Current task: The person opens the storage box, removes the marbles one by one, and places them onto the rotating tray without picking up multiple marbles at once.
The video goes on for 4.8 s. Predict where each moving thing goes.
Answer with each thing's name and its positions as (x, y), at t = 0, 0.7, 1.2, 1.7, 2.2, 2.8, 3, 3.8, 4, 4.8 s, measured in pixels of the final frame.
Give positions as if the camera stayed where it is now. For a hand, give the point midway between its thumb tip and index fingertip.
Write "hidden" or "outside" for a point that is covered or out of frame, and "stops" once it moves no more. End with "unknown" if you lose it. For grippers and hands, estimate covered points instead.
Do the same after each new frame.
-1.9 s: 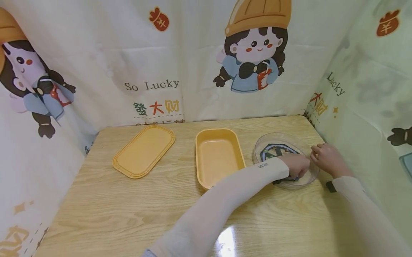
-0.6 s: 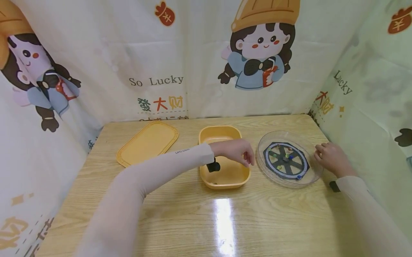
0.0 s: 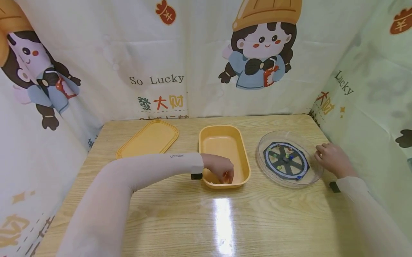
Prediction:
clear glass marble with colored swirl: hidden hidden hidden hidden hidden hidden hidden (211, 162) (215, 156) (245, 143)
left hand: (226, 184) (214, 184) (212, 184) (209, 180) (207, 174) (206, 174) (207, 173) (210, 164) (215, 159) (246, 145)

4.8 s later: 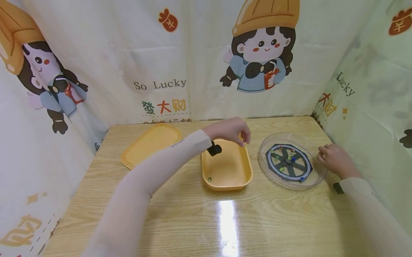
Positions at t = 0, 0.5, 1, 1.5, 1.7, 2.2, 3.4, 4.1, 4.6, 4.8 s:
clear glass marble with colored swirl: (245, 144) (272, 142) (290, 153) (299, 163) (299, 169) hidden (291, 171) stops
left hand: (247, 147) (275, 144) (293, 152) (302, 164) (301, 170) (299, 175) (268, 172) (228, 170) (212, 178) (210, 180)

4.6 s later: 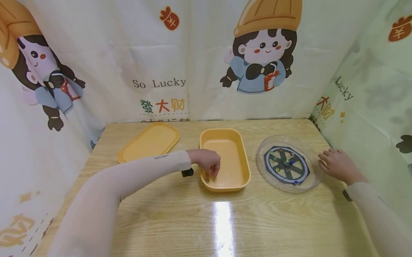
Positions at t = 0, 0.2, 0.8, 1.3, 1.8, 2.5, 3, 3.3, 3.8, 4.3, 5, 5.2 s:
green glass marble: (207, 181) (207, 181) (208, 181) hidden hidden (228, 159) (257, 142) (274, 142) (291, 155) (288, 163) (285, 167) (285, 167)
left hand: (211, 180) (209, 181) (207, 183) (206, 182) (209, 181) (230, 162) (258, 143) (277, 143) (294, 156) (291, 164) (288, 170) (289, 168)

